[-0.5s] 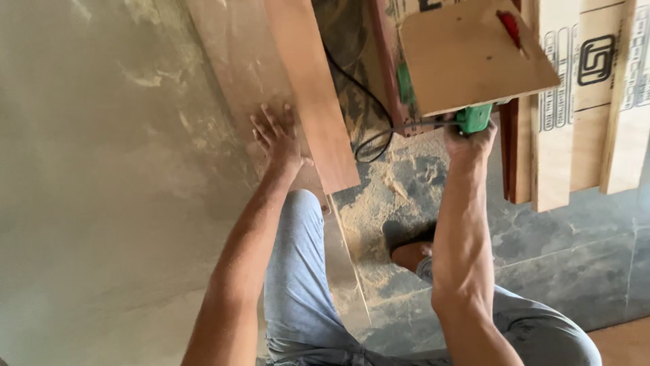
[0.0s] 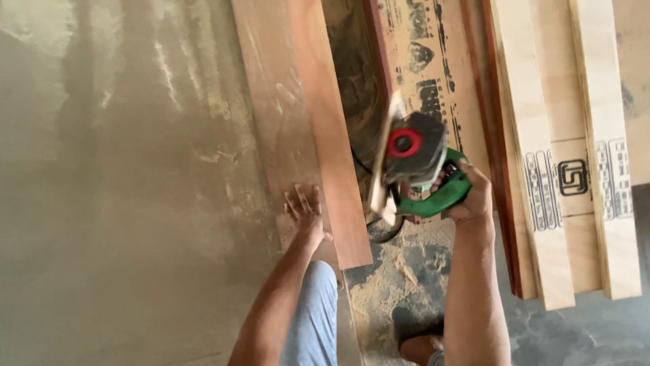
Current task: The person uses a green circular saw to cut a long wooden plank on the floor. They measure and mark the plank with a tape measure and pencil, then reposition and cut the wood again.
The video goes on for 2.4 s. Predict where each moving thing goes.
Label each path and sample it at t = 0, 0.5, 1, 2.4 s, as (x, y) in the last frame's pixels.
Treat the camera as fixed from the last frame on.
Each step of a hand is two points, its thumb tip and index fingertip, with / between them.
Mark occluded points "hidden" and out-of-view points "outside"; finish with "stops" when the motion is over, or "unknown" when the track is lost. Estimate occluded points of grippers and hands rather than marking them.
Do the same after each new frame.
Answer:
green circular saw: (418, 165) (397, 239) (397, 278) (387, 260)
left hand: (332, 242)/(314, 189) (337, 231)/(320, 185) stops
right hand: (464, 163)/(449, 160) (407, 252)/(408, 250) (399, 296)/(404, 296) (381, 282)/(386, 284)

